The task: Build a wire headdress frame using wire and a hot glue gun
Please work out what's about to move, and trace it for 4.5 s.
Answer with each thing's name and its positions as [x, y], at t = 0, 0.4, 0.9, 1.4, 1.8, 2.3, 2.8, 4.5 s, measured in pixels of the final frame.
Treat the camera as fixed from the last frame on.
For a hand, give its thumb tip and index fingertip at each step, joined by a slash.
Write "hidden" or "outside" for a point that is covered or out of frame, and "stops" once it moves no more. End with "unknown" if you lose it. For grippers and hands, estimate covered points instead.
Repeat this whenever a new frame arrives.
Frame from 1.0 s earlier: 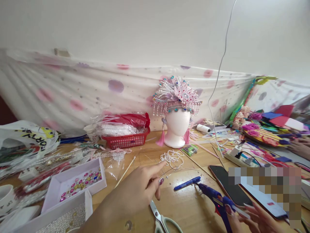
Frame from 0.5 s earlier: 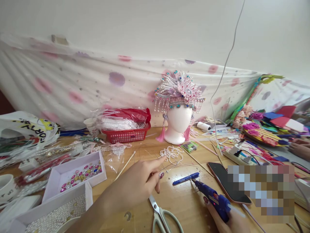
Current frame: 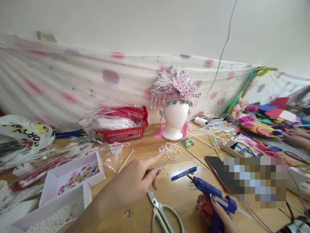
blue hot glue gun: [216, 197] [229, 195] [238, 192] [214, 197] [220, 193] [210, 194] [211, 195] hidden
right hand: [208, 196]/[202, 203] [226, 193]/[220, 198] [239, 190]/[229, 191] [214, 193]/[207, 201] [220, 191]/[213, 199] [207, 190]/[201, 197] [204, 193]/[200, 195] unknown

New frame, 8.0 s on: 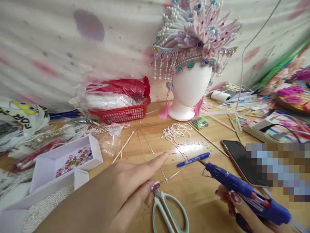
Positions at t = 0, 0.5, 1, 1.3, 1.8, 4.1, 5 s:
blue hot glue gun: hidden [222, 206] outside stops
thin wire headdress frame: [161, 162] [158, 160] [159, 161] [157, 163] [140, 163] [128, 173] [152, 165]
left hand: [151, 180]/[167, 156] [151, 178]/[166, 151] [149, 168]/[160, 140] [146, 167]/[159, 139] [127, 156]/[141, 125] [117, 223]/[155, 180] [141, 177]/[157, 151]

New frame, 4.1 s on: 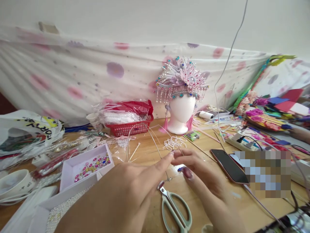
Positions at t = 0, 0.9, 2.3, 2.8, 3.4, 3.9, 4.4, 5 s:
thin wire headdress frame: [156, 152] [163, 158] [160, 159] [158, 158] [162, 161] [164, 155] [162, 153] [167, 169]
left hand: [151, 181]/[170, 154] [157, 164]/[165, 150] [154, 157]/[160, 141] [152, 156]/[156, 139] [154, 157]/[158, 139] [155, 174]/[174, 149] [157, 175]/[178, 151] [164, 158]/[161, 138]
right hand: [182, 167]/[172, 165] [184, 151]/[181, 158] [179, 162]/[173, 150] [175, 155]/[172, 148] [180, 154]/[177, 147] [190, 161]/[189, 157] [186, 162]/[187, 159] [178, 156]/[177, 152]

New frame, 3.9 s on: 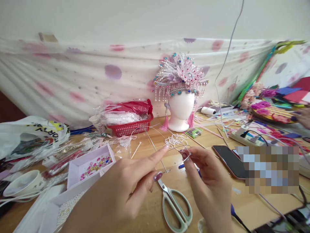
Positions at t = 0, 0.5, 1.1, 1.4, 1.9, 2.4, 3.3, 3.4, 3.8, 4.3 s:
thin wire headdress frame: [159, 153] [158, 151] [165, 166] [167, 171] [173, 177] [180, 189] [158, 157] [159, 155] [160, 157] [161, 158]
left hand: [149, 171]/[167, 146] [152, 171]/[172, 148] [161, 155]/[159, 136] [157, 154]/[158, 137] [143, 134]/[147, 133] [150, 143]/[161, 135] [131, 130]/[130, 137] [131, 131]/[132, 137] [131, 132]/[133, 139] [135, 134]/[139, 141]
right hand: [186, 157]/[184, 154] [182, 158]/[183, 155] [176, 153]/[175, 149] [180, 151]/[178, 154] [196, 148]/[193, 148] [206, 146]/[201, 150] [210, 149]/[190, 150] [208, 148]/[189, 150] [202, 147]/[191, 157] [200, 150]/[192, 159]

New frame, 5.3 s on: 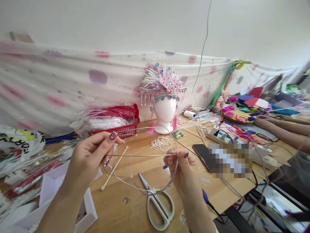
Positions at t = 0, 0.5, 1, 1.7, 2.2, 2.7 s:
thin wire headdress frame: [141, 160] [143, 165] [146, 165] [148, 167] [152, 167] [149, 161]
left hand: [115, 135]/[118, 141] [118, 135]/[119, 143] [121, 137]/[122, 144] [124, 135]/[123, 144] [128, 136]/[127, 145] [127, 139]/[136, 156]
right hand: [182, 151]/[172, 156] [185, 149]/[175, 163] [190, 149]/[179, 164] [190, 151]/[181, 166] [191, 150]/[183, 167] [177, 147]/[176, 150]

